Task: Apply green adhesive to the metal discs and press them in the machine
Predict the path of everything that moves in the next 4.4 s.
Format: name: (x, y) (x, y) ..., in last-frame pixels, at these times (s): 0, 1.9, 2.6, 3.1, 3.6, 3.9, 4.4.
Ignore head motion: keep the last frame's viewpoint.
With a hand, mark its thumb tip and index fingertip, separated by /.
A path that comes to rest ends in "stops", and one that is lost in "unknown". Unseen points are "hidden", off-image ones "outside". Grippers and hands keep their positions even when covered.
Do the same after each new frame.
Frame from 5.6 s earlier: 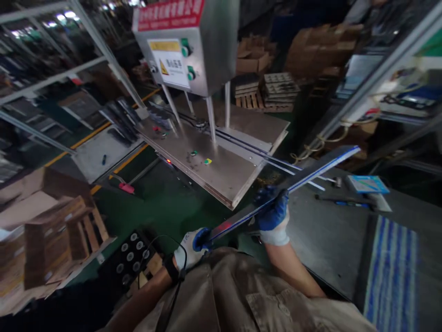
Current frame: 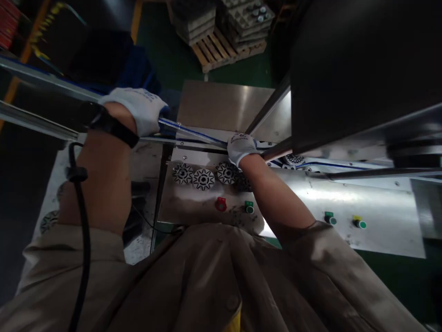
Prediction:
long blue-edged metal strip: (190, 131) (185, 145) (178, 140) stops
round slotted metal rotor disc: (242, 182) (242, 182) (242, 182) (245, 181) (291, 190) (290, 151) (290, 148)
left hand: (165, 123)/(159, 119) (175, 152)/(161, 144) (123, 163)/(108, 131) (246, 207)/(225, 189) (291, 215)/(271, 190) (251, 219)/(250, 208) (256, 221)/(256, 209)
right hand: (233, 145)/(231, 145) (269, 200)/(276, 194) (262, 205)/(269, 176) (241, 194)/(245, 173) (280, 198)/(291, 174) (282, 160)/(293, 138) (281, 156)/(294, 135)

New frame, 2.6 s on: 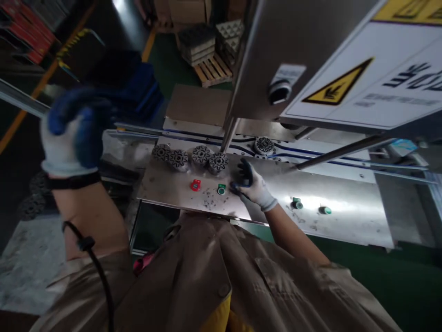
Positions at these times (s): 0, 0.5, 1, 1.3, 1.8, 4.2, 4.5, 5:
round slotted metal rotor disc: (218, 162) (218, 163) (258, 172) (262, 142) (263, 140) (264, 141) (261, 148) outside
left hand: (98, 110)/(94, 94) (213, 181)/(198, 167) (254, 191)/(240, 171) (223, 199)/(222, 189) (228, 202)/(229, 191) unknown
right hand: (230, 183)/(239, 159) (214, 174)/(218, 156) (249, 179)/(257, 157) (255, 150)/(263, 130) (256, 148)/(266, 129) (252, 146)/(272, 134) (247, 158)/(264, 140) outside

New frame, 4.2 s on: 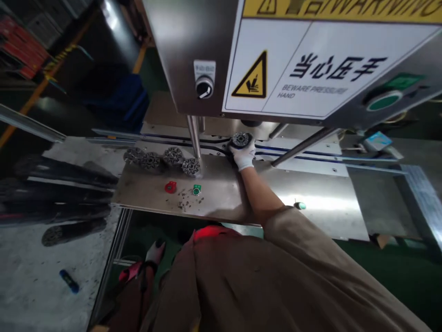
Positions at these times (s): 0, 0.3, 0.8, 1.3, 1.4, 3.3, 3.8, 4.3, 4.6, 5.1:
round slotted metal rotor disc: (240, 141) (233, 147) outside outside outside hidden hidden hidden hidden hidden
round slotted metal rotor disc: (191, 167) (191, 167) hidden hidden hidden hidden (190, 164) (215, 194) (231, 168) hidden
right hand: (229, 147)/(247, 134) (220, 158)/(236, 140) outside outside outside (231, 304)/(229, 296) (187, 176)/(195, 156) (212, 206)/(207, 177) (222, 174)/(231, 154) unknown

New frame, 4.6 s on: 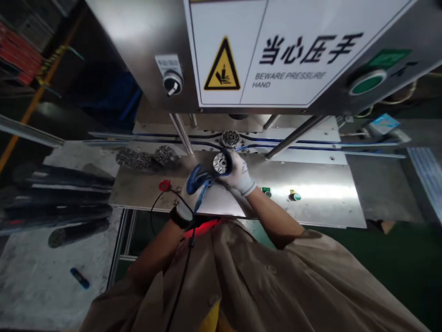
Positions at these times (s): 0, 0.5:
left hand: (206, 183)/(199, 168) (192, 201)/(190, 186)

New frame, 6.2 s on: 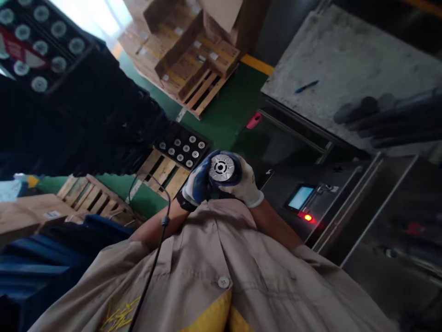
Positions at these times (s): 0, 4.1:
left hand: (208, 157)/(217, 147) (374, 229)/(378, 233)
right hand: (215, 182)/(225, 153) (377, 305)/outside

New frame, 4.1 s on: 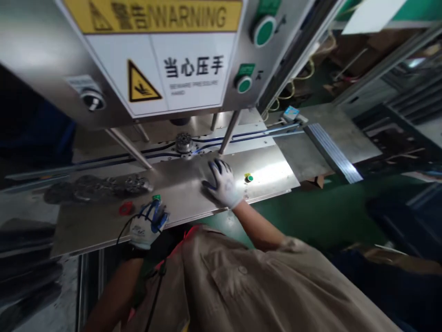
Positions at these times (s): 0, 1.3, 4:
left hand: (161, 228)/(160, 214) (150, 276)/(148, 279) unknown

